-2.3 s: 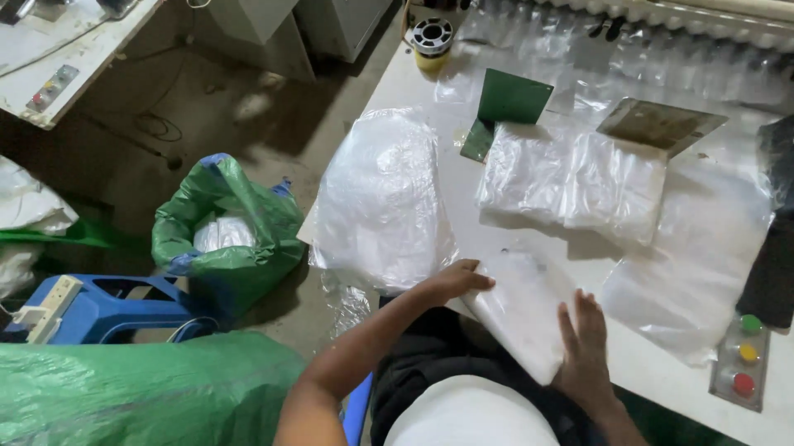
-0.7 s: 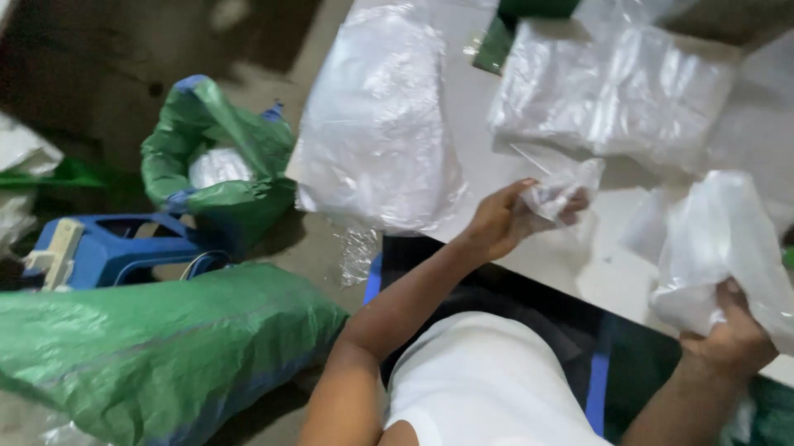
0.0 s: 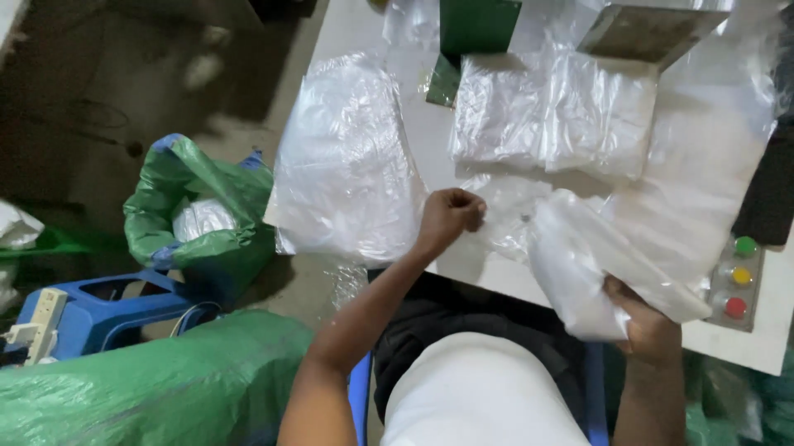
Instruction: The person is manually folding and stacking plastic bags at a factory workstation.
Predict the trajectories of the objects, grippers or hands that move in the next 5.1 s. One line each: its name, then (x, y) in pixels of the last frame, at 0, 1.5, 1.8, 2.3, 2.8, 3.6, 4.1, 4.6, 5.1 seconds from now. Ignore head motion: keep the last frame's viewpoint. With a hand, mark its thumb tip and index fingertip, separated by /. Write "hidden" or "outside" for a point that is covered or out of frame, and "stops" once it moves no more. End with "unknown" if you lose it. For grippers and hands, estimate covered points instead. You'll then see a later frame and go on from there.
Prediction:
stack of clear plastic bags: (595, 266) (530, 219) (518, 244) (510, 236) (494, 240) (506, 237) (499, 235) stops
stack of clear plastic bags: (701, 186) (701, 186) (701, 186) (701, 186) (701, 186) (741, 195) hidden (638, 373) (546, 335)
clear plastic wrapper bag: (509, 213) (524, 217) (519, 246) (533, 239) (521, 241) (544, 244) (558, 243) stops
left hand: (487, 204)/(484, 209) (575, 319)/(578, 308) (509, 245)/(508, 202) (481, 233)/(480, 200) (473, 233)/(458, 198) (481, 245)/(481, 223) (603, 267)/(554, 177) (492, 341)/(495, 346) (491, 333)/(512, 331)
right hand: (604, 280)/(616, 253) (579, 195)/(577, 182) (548, 220)/(533, 220) (447, 240)/(452, 198) (602, 227)/(611, 204) (666, 145)/(745, 108) (662, 266)/(698, 231) (590, 374)/(528, 304) (576, 421)/(491, 333)

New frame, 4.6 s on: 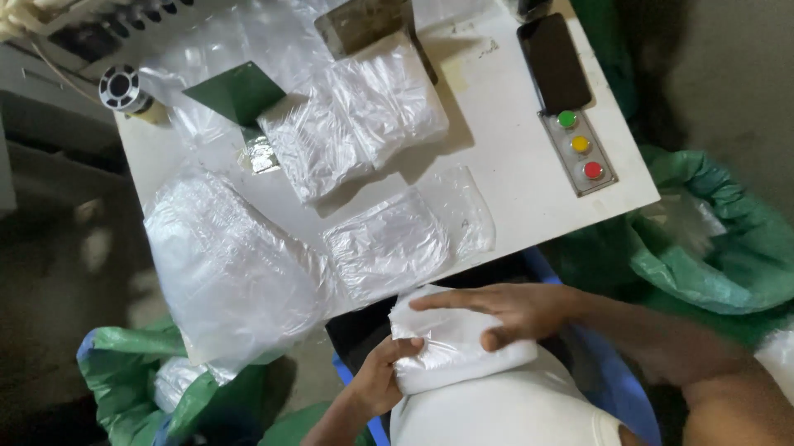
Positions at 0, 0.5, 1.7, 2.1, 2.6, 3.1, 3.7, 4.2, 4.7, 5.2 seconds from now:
stack of clear plastic bags: (387, 245) (387, 245) hidden (411, 261) (416, 282) (429, 288) (435, 263) (560, 173) hidden hidden
stack of clear plastic bags: (457, 337) (401, 347) (315, 258) (337, 266) (328, 300) (354, 304) (351, 282) (537, 166) (393, 248) (354, 306)
clear plastic wrapper bag: (407, 238) (407, 238) (407, 238) (393, 271) (381, 305) (398, 311) (402, 287) (548, 198) hidden hidden
clear plastic wrapper bag: hidden hidden hidden hidden hidden hidden (220, 259) (420, 249) (409, 253) (402, 232)
left hand: (427, 337)/(436, 338) (427, 328)/(452, 309) (385, 243)/(364, 217) (381, 247)/(334, 233) (372, 272)/(351, 250) (182, 281)/(169, 273) (248, 282)/(251, 285) (383, 238)/(384, 232) (370, 262)/(364, 259) (379, 273)/(375, 271)
right hand: (471, 335)/(420, 295) (509, 369)/(418, 334) (352, 277)/(335, 240) (443, 219)/(446, 210) (436, 277)/(421, 254) (445, 265)/(430, 251) (465, 262)/(441, 231) (569, 179)/(586, 155) (482, 261)/(463, 231) (439, 268)/(438, 244)

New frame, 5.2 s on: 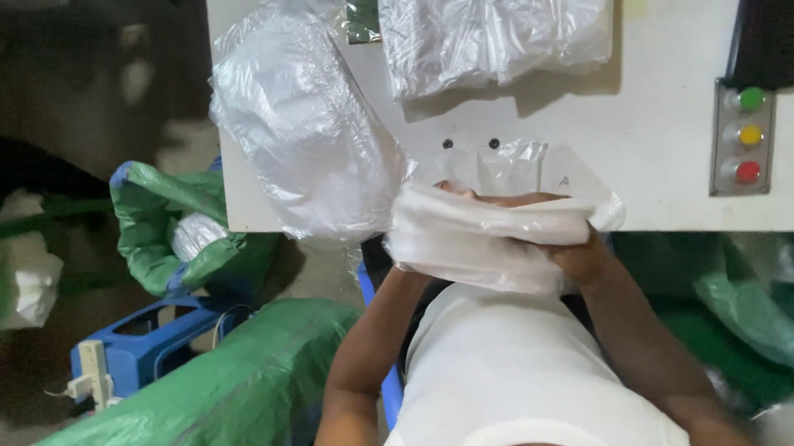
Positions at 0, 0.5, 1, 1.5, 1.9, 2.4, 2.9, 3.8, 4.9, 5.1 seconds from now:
stack of clear plastic bags: (486, 235) (553, 200) (514, 182) (549, 146) (531, 144) (519, 205) (520, 205) (455, 119) (501, 164) (462, 73)
clear plastic wrapper bag: (490, 167) (539, 134) (499, 176) (561, 141) (559, 135) (522, 187) (521, 202) (455, 119) (501, 164) (462, 73)
left hand: (449, 203)/(444, 199) (479, 197)/(496, 174) (557, 242)/(558, 237) (532, 228)/(530, 184) (488, 179)/(499, 137) (508, 169)/(505, 143) (504, 178)/(504, 164) (444, 161)/(440, 149) (492, 202)/(486, 170) (457, 124)/(417, 98)
right hand: (532, 220)/(537, 194) (552, 201)/(552, 165) (538, 173)/(525, 179) (644, 108)/(653, 87) (461, 184)/(479, 123) (524, 166)/(523, 147) (513, 180)/(519, 162) outside (528, 167)/(509, 170) (485, 110)/(500, 63)

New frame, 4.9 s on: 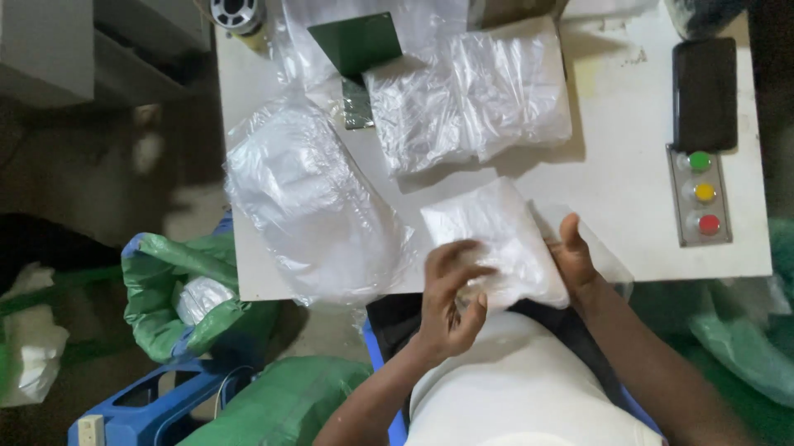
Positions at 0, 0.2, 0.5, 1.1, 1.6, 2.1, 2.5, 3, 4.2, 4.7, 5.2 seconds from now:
stack of clear plastic bags: (494, 245) (455, 172) (422, 105) (421, 121) stops
clear plastic wrapper bag: (494, 245) (455, 172) (422, 105) (421, 121) stops
stack of clear plastic bags: (316, 43) (316, 43) (316, 43) (316, 43) (316, 43) outside (232, 38) (483, 247) (495, 230) (485, 217) (467, 257)
stack of clear plastic bags: outside outside outside outside outside outside (630, 85) (624, 133) stops
left hand: (489, 281)/(481, 253) (452, 211)/(416, 187) (427, 124)/(386, 80) (362, 76)/(349, 93) (260, 28)/(310, 78) (297, 22)/(276, 44) (301, 152)/(273, 140) (444, 241)/(439, 209) (460, 266)/(454, 273) (438, 225)/(409, 215) (423, 237)/(410, 221)
right hand: (519, 239)/(503, 240) (476, 195)/(485, 154) (479, 93)/(484, 53) (578, 50)/(592, 33) outside outside (597, 180)/(599, 125) (542, 220)/(539, 218) (551, 264)/(548, 250) (496, 248)/(498, 229) (493, 257)/(499, 241)

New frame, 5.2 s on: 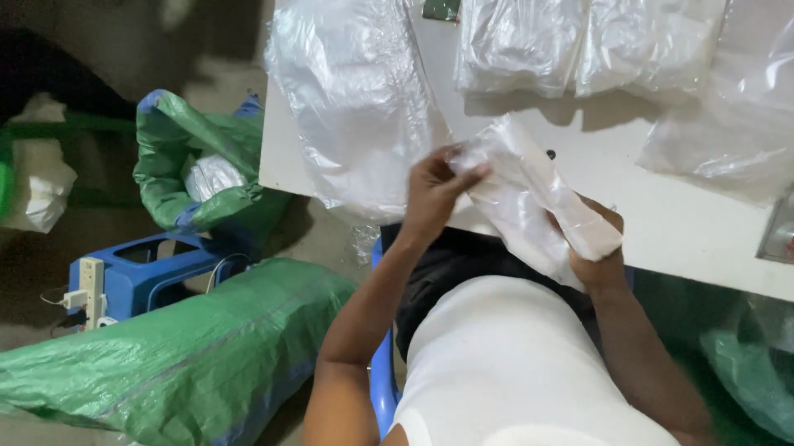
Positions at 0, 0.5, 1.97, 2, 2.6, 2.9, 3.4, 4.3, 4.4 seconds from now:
stack of clear plastic bags: (540, 198) (589, 212) (580, 211) (585, 213) (563, 164) (512, 174) (520, 182) (529, 182) (527, 178)
clear plastic wrapper bag: hidden (381, 124) (599, 155) (626, 146) (577, 142) (549, 178) (543, 171) (591, 181) (600, 179)
loose clear plastic bag: hidden hidden hidden hidden hidden hidden hidden (713, 232) (771, 210)
left hand: (480, 167)/(469, 145) (422, 145)/(432, 138) (510, 180)/(533, 145) (520, 183)/(548, 155) (603, 269)/(610, 262) (580, 245)/(595, 225) (518, 172)/(521, 136) (508, 174)/(510, 135) (529, 186)/(533, 143)
right hand: (547, 211)/(558, 196) (604, 224)/(623, 208) (574, 224)/(570, 195) (579, 213)/(577, 185) (613, 173)/(600, 160) (559, 159)/(559, 134) (603, 148)/(606, 119) (776, 246)/(785, 241) outside

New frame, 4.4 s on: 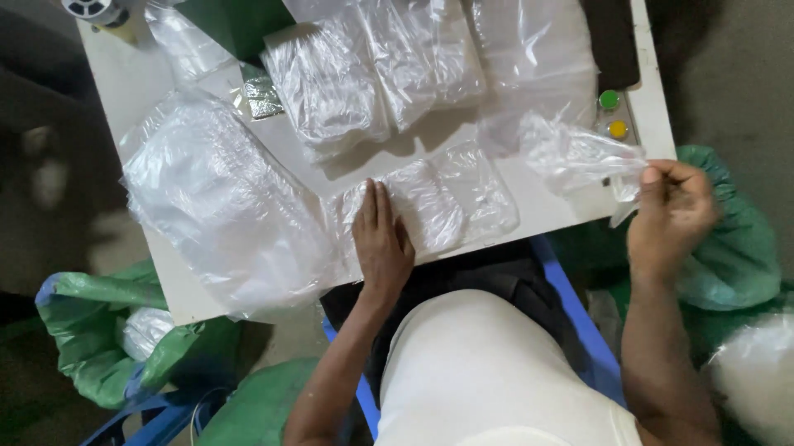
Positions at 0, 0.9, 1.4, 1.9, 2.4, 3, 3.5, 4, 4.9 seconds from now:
stack of clear plastic bags: (403, 213) (394, 214) (394, 214) (394, 214) (394, 214) (402, 223) (409, 231) (416, 239) (456, 235)
stack of clear plastic bags: (536, 68) (533, 48) (504, 290) (460, 346) (437, 281) (408, 219) (414, 218) (419, 218) (468, 215)
clear plastic wrapper bag: (424, 208) (394, 228) (394, 228) (394, 228) (394, 228) (394, 228) (394, 228) (370, 267) (421, 268)
loose clear plastic bag: (583, 159) (409, 274) hidden hidden hidden hidden hidden hidden hidden
left hand: (409, 219)/(388, 187) (381, 273)/(372, 279) (483, 340)/(469, 330) (391, 327)/(381, 299) (347, 249)/(419, 255) (377, 234)/(331, 214) (397, 217)/(377, 187) (384, 222)/(344, 200) (235, 275)/(230, 274)
right hand: (633, 177)/(636, 171) (527, 15)/outside (539, 295)/(528, 257) (469, 331)/(426, 327) (454, 272)/(446, 249) (424, 219)/(443, 175) (398, 222)/(404, 172) (437, 213)/(429, 194) (466, 224)/(469, 200)

